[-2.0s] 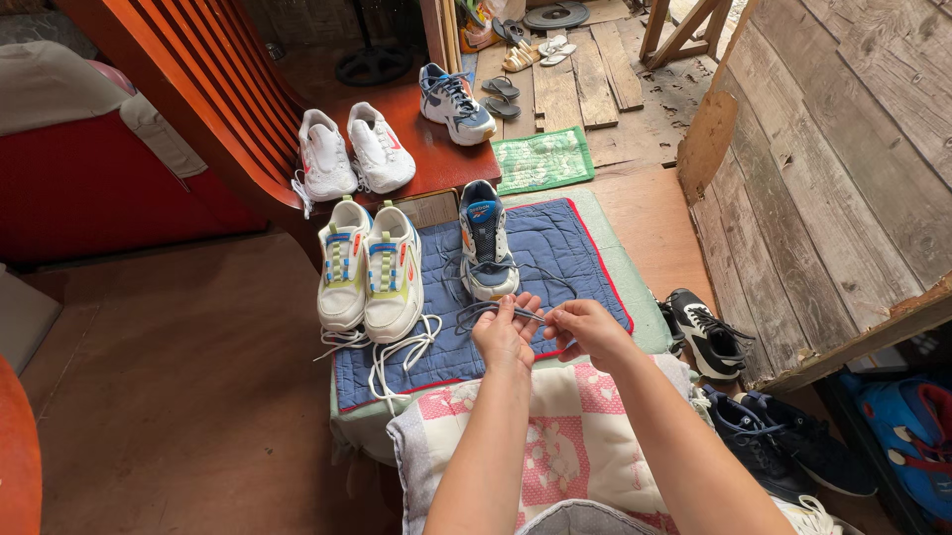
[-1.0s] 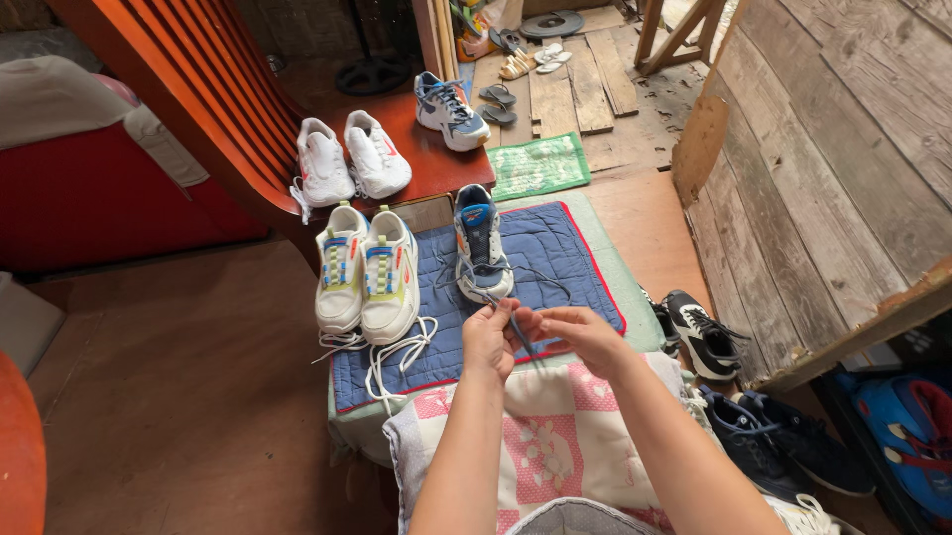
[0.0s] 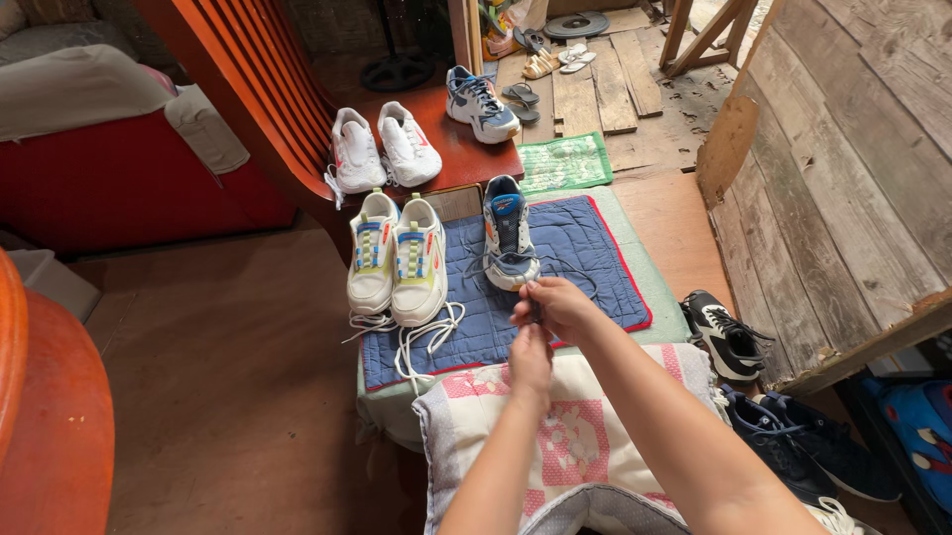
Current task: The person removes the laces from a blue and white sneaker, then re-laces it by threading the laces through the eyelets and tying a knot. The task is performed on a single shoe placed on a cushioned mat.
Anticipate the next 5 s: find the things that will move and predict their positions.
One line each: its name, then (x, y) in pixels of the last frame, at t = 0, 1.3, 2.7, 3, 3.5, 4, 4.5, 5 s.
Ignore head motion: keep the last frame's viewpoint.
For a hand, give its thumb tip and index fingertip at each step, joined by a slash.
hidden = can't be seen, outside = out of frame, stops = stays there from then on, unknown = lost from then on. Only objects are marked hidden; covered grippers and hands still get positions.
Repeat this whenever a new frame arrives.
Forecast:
blue-gray shoelace: (535, 315) (551, 374) (534, 344) (536, 343) (526, 330) (530, 328) (531, 332) (523, 339)
left hand: (535, 324)/(550, 332) (543, 289)/(557, 301) (515, 293)/(527, 303) (521, 299)/(529, 307) (509, 259)/(502, 267) (495, 253)/(496, 260) (502, 256)/(497, 260) (507, 291)/(506, 276)
right hand: (530, 282)/(523, 294) (549, 322)/(553, 333) (519, 288)/(507, 296) (528, 283)/(520, 293) (528, 281)/(520, 291) (529, 281)/(518, 290) (528, 283)/(522, 295) (528, 292)/(517, 302)

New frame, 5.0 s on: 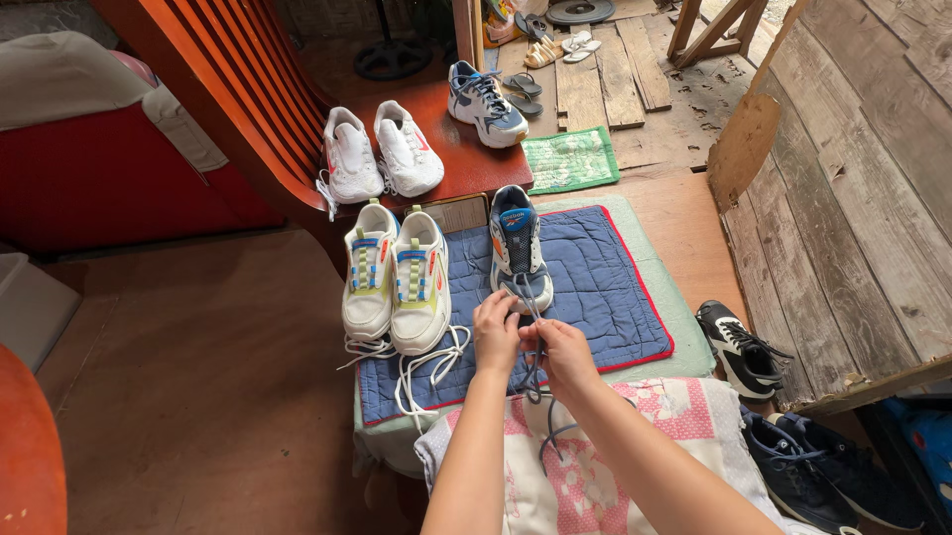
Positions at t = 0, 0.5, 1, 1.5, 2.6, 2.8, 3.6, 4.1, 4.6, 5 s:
left hand: (515, 316)/(514, 300) (506, 282)/(507, 281) (544, 315)/(558, 317) (528, 298)/(537, 303) (524, 306)/(537, 314) (528, 311)/(540, 319) (535, 314)/(540, 326) (516, 278)/(507, 274) (511, 269)/(509, 268) (510, 267)/(509, 267)
right hand: (540, 320)/(528, 331) (548, 330)/(536, 338) (547, 317)/(537, 328) (540, 328)/(535, 345) (530, 279)/(533, 281) (529, 275)/(532, 278) (535, 288)/(529, 280) (527, 282)/(531, 276) (532, 272)/(536, 271) (533, 268)/(537, 265)

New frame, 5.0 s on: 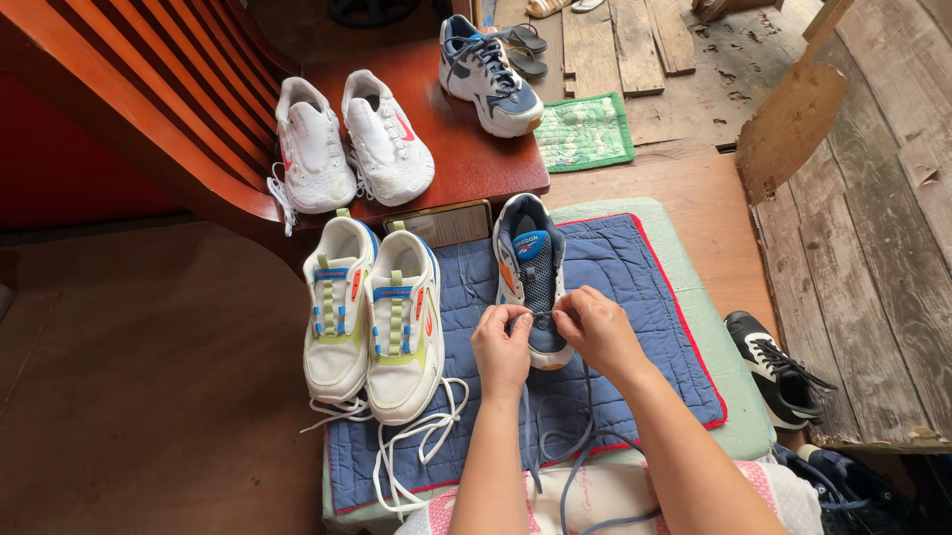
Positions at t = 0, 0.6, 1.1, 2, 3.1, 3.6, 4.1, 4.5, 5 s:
blue and white sneaker: (533, 276) (536, 281) (535, 279) (555, 295) (555, 295) (555, 295) (555, 295) (553, 288) (549, 285)
blue-gray shoelace: (562, 434) (571, 430) (571, 430) (610, 430) (613, 468) (592, 380) (585, 435) (566, 408) (560, 401)
left hand: (528, 313)/(525, 312) (529, 299)/(497, 267) (518, 296)/(500, 268) (466, 346)/(461, 332) (618, 357)/(619, 351) (507, 370)/(518, 376) (550, 332)/(556, 325) (550, 311)/(559, 309) (553, 312)/(559, 304)
right hand: (557, 314)/(562, 310) (539, 252)/(538, 232) (544, 243)/(535, 228) (671, 321)/(666, 301) (647, 350)/(638, 340) (833, 289)/(823, 261) (614, 340)/(598, 293) (580, 321)/(580, 310) (577, 310)/(582, 313)

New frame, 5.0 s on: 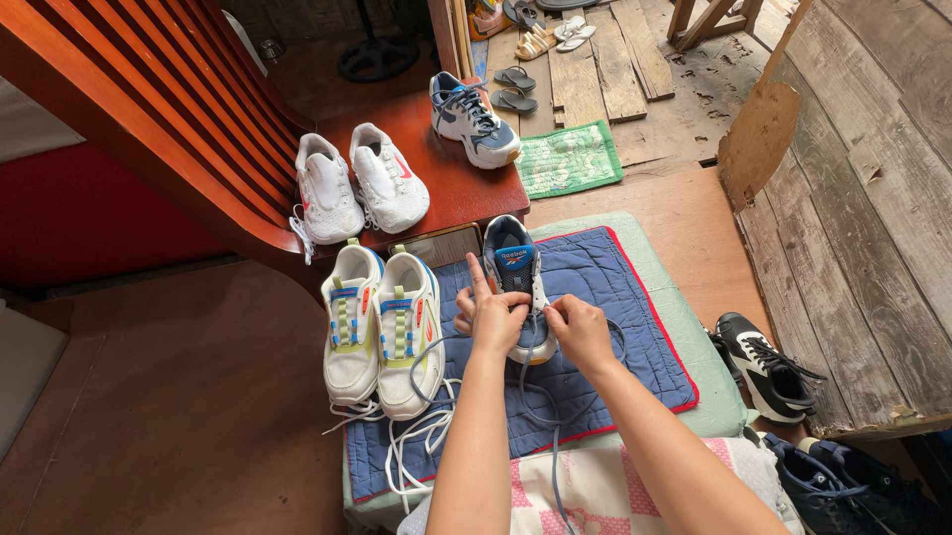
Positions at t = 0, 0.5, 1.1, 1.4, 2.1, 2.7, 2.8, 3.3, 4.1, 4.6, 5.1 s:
left hand: (527, 310)/(531, 303) (531, 313)/(534, 301) (526, 303)/(526, 299) (539, 311)/(534, 304) (477, 256)/(474, 260) (525, 309)/(527, 300) (526, 308)/(528, 302) (430, 248)/(424, 244) (525, 314)/(526, 304) (507, 281)/(504, 281) (512, 296)/(520, 280)
right hand: (547, 307)/(552, 310) (542, 303)/(550, 308) (542, 297)/(545, 297) (544, 297)/(546, 295) (541, 297)/(544, 298) (540, 310)/(546, 299) (534, 316)/(546, 303) (533, 307)/(541, 305) (531, 338)/(541, 323) (536, 324)/(540, 320) (537, 323)/(537, 317)

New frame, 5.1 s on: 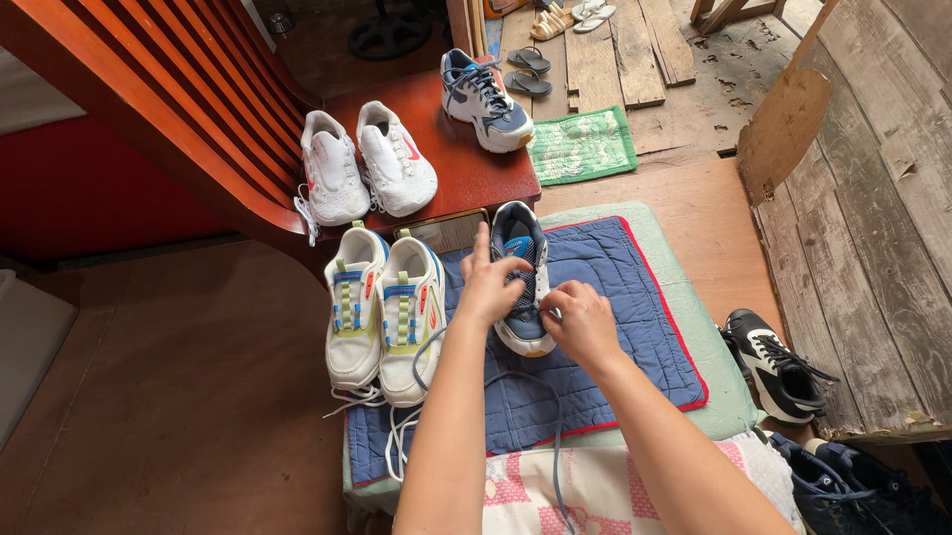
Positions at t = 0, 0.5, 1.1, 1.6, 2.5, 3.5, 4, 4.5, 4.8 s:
left hand: (520, 284)/(528, 269) (505, 254)/(506, 252) (522, 298)/(527, 288) (517, 280)/(520, 279) (530, 315)/(530, 310) (524, 286)/(526, 283) (521, 300)/(526, 297) (534, 305)/(531, 299) (544, 304)/(533, 302)
right hand: (545, 313)/(544, 308) (544, 315)/(543, 310) (543, 312)/(538, 307) (541, 313)/(537, 303) (540, 314)/(547, 301) (547, 317)/(539, 288) (546, 314)/(554, 291) stops

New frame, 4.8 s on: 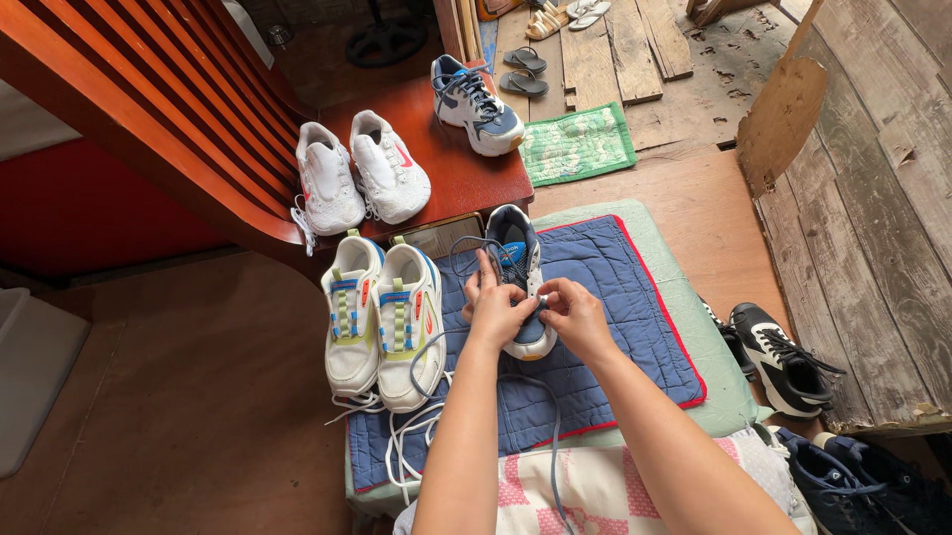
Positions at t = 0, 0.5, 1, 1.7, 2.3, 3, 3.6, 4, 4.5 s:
blue and white sneaker: (518, 278) (518, 277) (519, 277) (526, 280) (532, 284) (525, 289) (527, 296) (538, 296) (535, 293)
blue-gray shoelace: (527, 379) (527, 379) (529, 380) (528, 383) (540, 392) (519, 402) (517, 400) (525, 409) (531, 409)
left hand: (537, 305)/(527, 304) (526, 292)/(529, 294) (537, 306)/(528, 304) (527, 321)/(530, 304) (541, 330)/(541, 329) (508, 369)/(507, 361) (494, 344)/(494, 347) (506, 348)/(509, 353) (538, 354)/(537, 346)
right hand: (541, 316)/(544, 293) (542, 316)/(546, 293) (545, 316)/(545, 294) (552, 324)/(566, 289) (555, 340)/(545, 326) (532, 357)/(520, 344) (548, 361)/(536, 317) (532, 363)/(526, 345) (547, 350)/(546, 342)

